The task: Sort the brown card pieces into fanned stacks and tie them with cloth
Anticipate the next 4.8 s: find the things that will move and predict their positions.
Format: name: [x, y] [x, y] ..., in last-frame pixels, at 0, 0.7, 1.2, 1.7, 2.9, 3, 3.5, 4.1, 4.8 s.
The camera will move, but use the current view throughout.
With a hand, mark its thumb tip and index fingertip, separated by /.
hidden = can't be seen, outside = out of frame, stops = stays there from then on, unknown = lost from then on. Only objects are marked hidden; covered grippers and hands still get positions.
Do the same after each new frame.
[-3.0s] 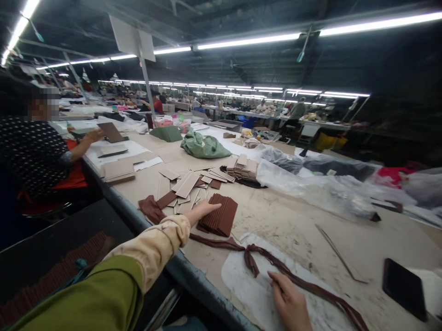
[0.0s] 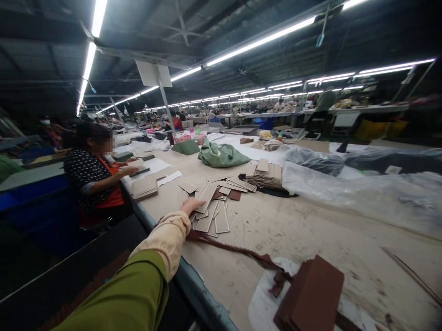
stack of brown cards: [312, 296] [312, 296] [312, 296] [325, 298] [288, 265] stops

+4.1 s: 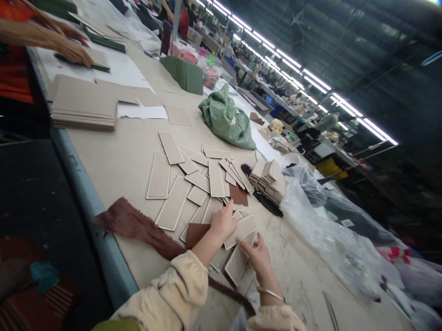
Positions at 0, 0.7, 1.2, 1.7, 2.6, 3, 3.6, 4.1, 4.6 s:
bunch of brown and beige cards: [198, 235] [198, 235] [249, 268] [248, 272] [249, 224] [248, 223] [232, 208] stops
left hand: [235, 219]/[236, 203] [252, 237]/[256, 226] [247, 257]/[248, 256] [245, 262]/[247, 260] [251, 222]/[251, 217] [257, 219]/[256, 215] [235, 200]/[240, 201] [234, 199]/[239, 201] [233, 200]/[242, 203]
right hand: [242, 238]/[255, 231] [264, 249]/[265, 242] [318, 262]/[323, 258] [290, 253]/[291, 249] [287, 250]/[291, 252] [247, 226]/[244, 218] [237, 253]/[261, 237] [232, 284]/[239, 259] [255, 278]/[257, 281]

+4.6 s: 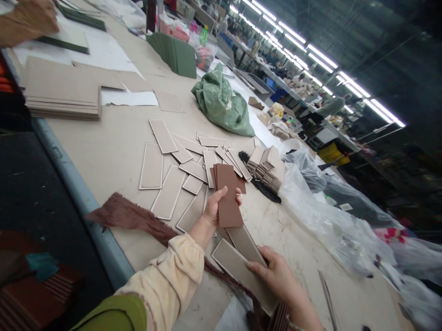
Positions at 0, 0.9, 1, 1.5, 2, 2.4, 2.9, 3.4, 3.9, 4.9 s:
bunch of brown and beige cards: [227, 195] [237, 209] [239, 210] [225, 199] [220, 195] [226, 199] [229, 202] [230, 204] [231, 206] [240, 220]
left hand: [228, 188]/[237, 191] [252, 205]/[247, 201] [254, 206]/[248, 201] [226, 186]/[232, 185] [223, 181]/[224, 183] [229, 185]/[233, 190] [235, 189]/[236, 194] [236, 190]/[237, 195] [241, 193]/[241, 198] [243, 204]/[249, 212]
right hand: [252, 262]/[253, 265] [260, 225]/[261, 225] [258, 222]/[257, 222] [241, 186]/[255, 186] [234, 182]/[242, 178] [272, 232]/[271, 228] [266, 233]/[274, 229] [279, 219]/[276, 220] [275, 219]/[274, 219] [249, 226]/[236, 217]

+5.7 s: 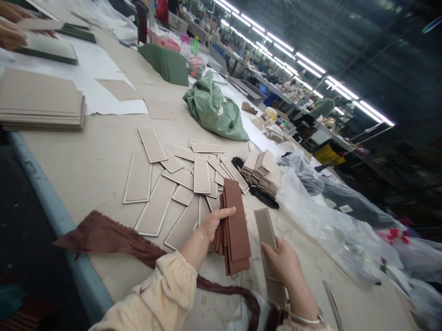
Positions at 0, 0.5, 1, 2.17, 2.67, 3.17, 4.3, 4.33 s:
bunch of brown and beige cards: [233, 227] [234, 236] [260, 234] outside hidden hidden hidden hidden
left hand: [233, 209]/[241, 213] [245, 214]/[242, 206] [246, 217]/[249, 204] [263, 246]/[255, 229] [254, 240]/[255, 229] [238, 216]/[241, 219] [200, 188]/[195, 181] [199, 188]/[194, 181]
right hand: [262, 242]/[263, 241] [251, 223]/[245, 220] [254, 233]/[271, 223] outside unknown

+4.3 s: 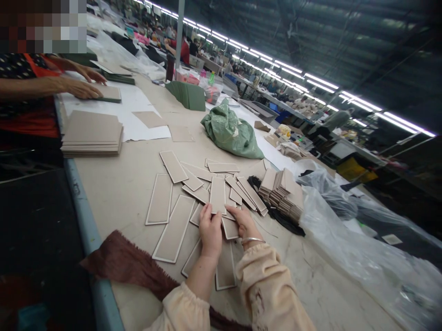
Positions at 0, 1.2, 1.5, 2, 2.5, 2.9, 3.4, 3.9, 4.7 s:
thick bunch of brown and beige cards: [218, 196] [263, 258] [320, 252] [264, 243] [226, 222] [223, 222] [220, 220] [218, 221] [233, 225]
left hand: [219, 211]/[213, 203] [246, 225]/[240, 218] [250, 226]/[248, 222] [271, 251]/[266, 231] [220, 209]/[221, 207] [215, 210]/[218, 205] [211, 210]/[216, 205] [209, 209]/[218, 205] [221, 209]/[233, 209]
right hand: [225, 206]/[226, 205] [267, 275]/[271, 255] [299, 261]/[307, 258] [258, 253]/[262, 240] [254, 200]/[257, 199] [241, 195]/[249, 197] [226, 201]/[234, 196] [223, 192]/[228, 196] [269, 236]/[272, 229]

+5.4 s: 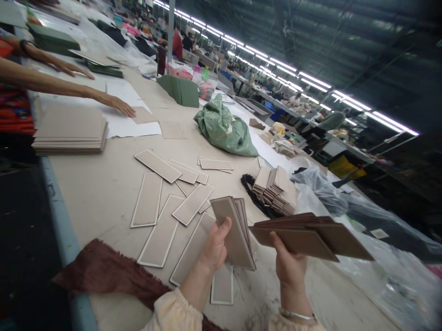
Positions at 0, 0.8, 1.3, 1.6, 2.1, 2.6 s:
thick bunch of brown and beige cards: [234, 232] [228, 246] [222, 252] [218, 257] [210, 267] [211, 261]
beige card with white border: [191, 253] [191, 253] [215, 262] [228, 266] [248, 274] [252, 273]
left hand: [229, 217]/[234, 210] [211, 216]/[231, 212] unknown
right hand: [271, 232]/[281, 227] [259, 229]/[259, 224] unknown

